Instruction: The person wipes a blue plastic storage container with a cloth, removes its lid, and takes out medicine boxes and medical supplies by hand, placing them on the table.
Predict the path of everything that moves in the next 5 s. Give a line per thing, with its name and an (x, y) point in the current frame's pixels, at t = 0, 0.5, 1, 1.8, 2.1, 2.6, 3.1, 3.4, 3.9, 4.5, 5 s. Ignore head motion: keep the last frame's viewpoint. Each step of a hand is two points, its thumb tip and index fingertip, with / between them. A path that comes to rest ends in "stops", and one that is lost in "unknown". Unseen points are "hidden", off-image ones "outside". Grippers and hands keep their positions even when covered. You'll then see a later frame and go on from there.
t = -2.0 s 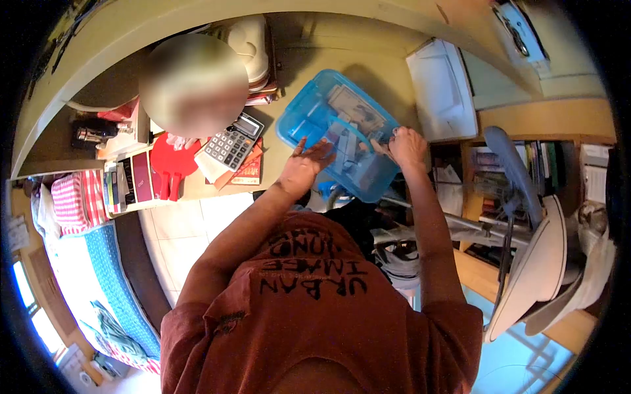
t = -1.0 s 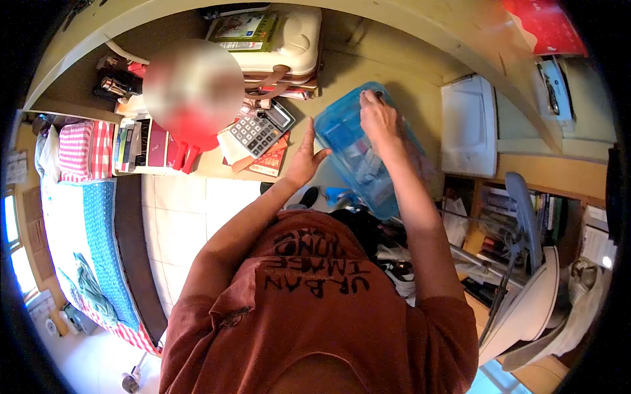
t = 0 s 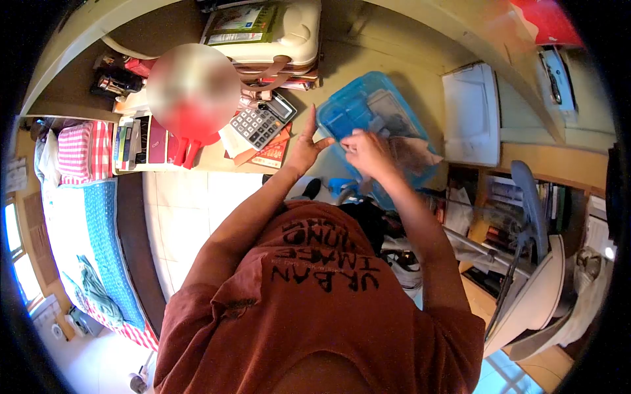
pale pink wiping cloth: (406, 155) (418, 167) (424, 154) (427, 155) (418, 152) (415, 153) (412, 159) (412, 157) (413, 166) (403, 148) (395, 137)
left hand: (332, 142)/(311, 105) (334, 141)/(315, 104) (364, 154)/(377, 144) (368, 154)/(377, 147) (372, 150)/(377, 146) (382, 146)/(385, 141) (395, 135)/(395, 128) (391, 135)/(396, 127) (381, 138)/(398, 122) (374, 163)/(390, 145) (375, 167)/(393, 148)
right hand: (346, 155)/(345, 147) (393, 201)/(392, 199) (411, 170)/(414, 167) (409, 169)/(412, 165) (407, 167)/(407, 165) (410, 163)/(412, 164) (406, 164)/(409, 163) (402, 165)/(407, 166) (411, 165)/(416, 163) (404, 128)/(403, 125) (369, 113)/(368, 114)

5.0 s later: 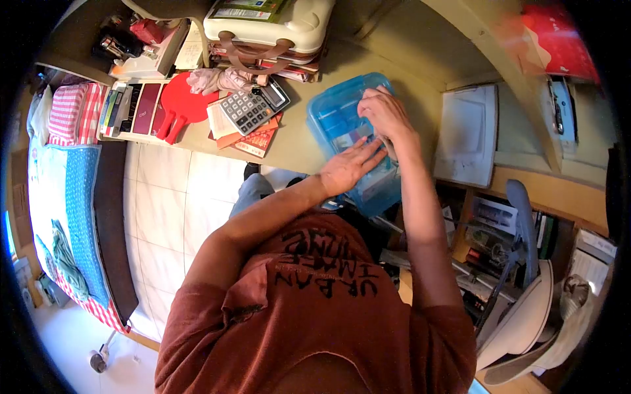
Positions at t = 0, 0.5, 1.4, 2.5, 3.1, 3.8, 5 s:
pale pink wiping cloth: (387, 141) (390, 139) (375, 121) (378, 121) (393, 117) (394, 123) (384, 100)
right hand: (365, 113)/(364, 113) (364, 109)/(363, 111) (366, 101)/(364, 99) (359, 114)/(361, 112) (359, 113)/(354, 112) (361, 110)/(360, 108) (358, 118)/(358, 121)

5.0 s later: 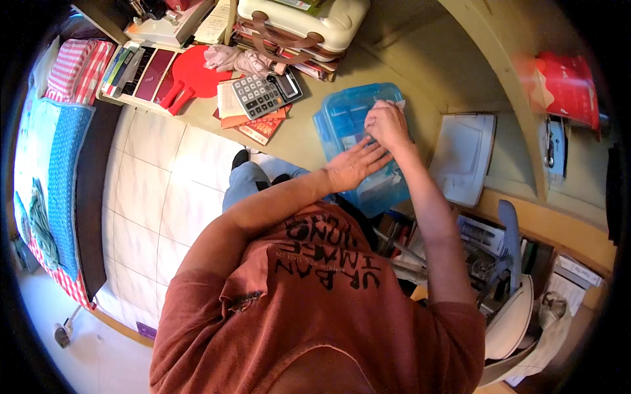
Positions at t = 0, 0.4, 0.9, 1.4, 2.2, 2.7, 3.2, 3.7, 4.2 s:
blue plastic storage container: (368, 149) (368, 149) (368, 149) (368, 149) (368, 149) (368, 149) (378, 146) (384, 144) (384, 144)
translucent lid with blue handle: (370, 147) (370, 147) (370, 147) (370, 147) (370, 147) (370, 147) (380, 145) (386, 143) (386, 143)
pale pink wiping cloth: (396, 110) (401, 130) (403, 138) (386, 113) (381, 111) (421, 181) (369, 159) (368, 167) (373, 161)
left hand: (365, 170)/(390, 156) (365, 173)/(386, 161) (365, 173)/(384, 162) (366, 173)/(392, 157) (366, 172)/(390, 159) (365, 169)/(396, 155) (343, 141)/(361, 132) (361, 148)/(366, 138) (363, 152)/(366, 137)
right hand: (369, 123)/(369, 126) (370, 119)/(376, 115) (368, 115)/(372, 112) (387, 106)/(390, 104) (371, 109)/(378, 108) (435, 146)/(436, 148) (379, 141)/(387, 145) (376, 141)/(386, 132) (398, 154)/(392, 150)

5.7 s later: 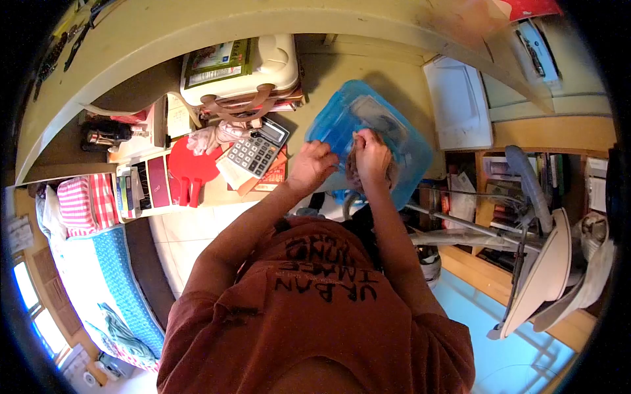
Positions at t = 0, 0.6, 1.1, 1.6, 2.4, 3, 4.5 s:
pale pink wiping cloth: (358, 165) (369, 170) (370, 166) (379, 169) (374, 167) (378, 168) (380, 166)
left hand: (335, 172)/(338, 158) (338, 197)/(342, 191) stops
right hand: (357, 135)/(360, 135) (351, 164)/(349, 154) (346, 156)/(350, 153) (347, 154)/(351, 157) (345, 158)/(346, 150) (347, 158)/(348, 150) (344, 151)/(347, 149)

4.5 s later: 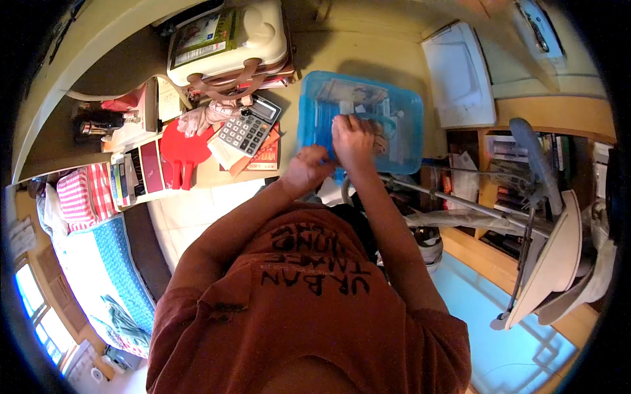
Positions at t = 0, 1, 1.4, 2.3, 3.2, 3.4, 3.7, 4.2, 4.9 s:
pale pink wiping cloth: (375, 140) (368, 135) (369, 135) (400, 146) (395, 150) (400, 139) (388, 140) (405, 146) (445, 139)
left hand: (329, 173)/(332, 168) (329, 171)/(331, 166) (327, 171)/(331, 167) (323, 163)/(330, 157) (327, 166)/(331, 154) (324, 164)/(328, 151) (301, 137)/(292, 116) (299, 135)/(292, 115) (312, 106)/(305, 81)
right hand: (336, 124)/(340, 122) (335, 120)/(339, 117) (333, 120)/(336, 120) (408, 126)/(410, 120) (399, 145)/(393, 135) (413, 126)/(410, 116) (329, 146)/(320, 140) (356, 158)/(351, 153) (447, 130)/(448, 133)

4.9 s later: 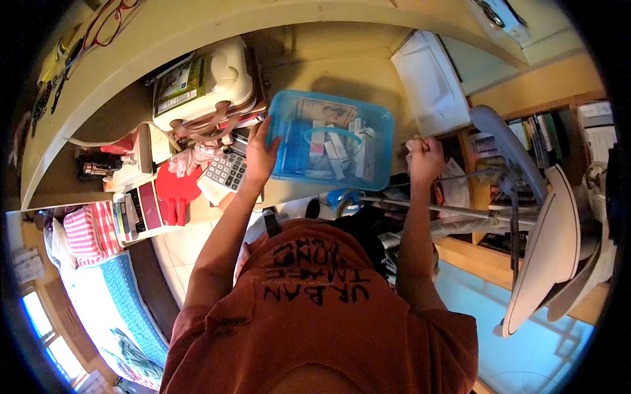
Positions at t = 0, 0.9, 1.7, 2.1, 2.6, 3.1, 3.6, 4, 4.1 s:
translucent lid with blue handle: (329, 139) (332, 139) (333, 139) (334, 139) (337, 139) (336, 139) (335, 136) (318, 126) (305, 131)
pale pink wiping cloth: (415, 148) (394, 149) (394, 147) (395, 160) (395, 175) (403, 171) (415, 166) (408, 162) (404, 161)
left hand: (278, 138)/(269, 116) (279, 133)/(264, 113) (279, 145)/(270, 122) (272, 146)/(269, 120) (272, 148)/(270, 120) (303, 145)/(304, 117) (337, 132)/(334, 121) (315, 129)/(310, 120) (310, 136)/(305, 129)
right hand: (416, 139)/(418, 142) (385, 144)/(389, 144) (381, 145)/(392, 137) (388, 141)/(389, 144) (390, 141)/(386, 142) (388, 141)/(393, 143) (422, 130)/(428, 126) (422, 127)/(421, 124) (415, 125)/(416, 120)

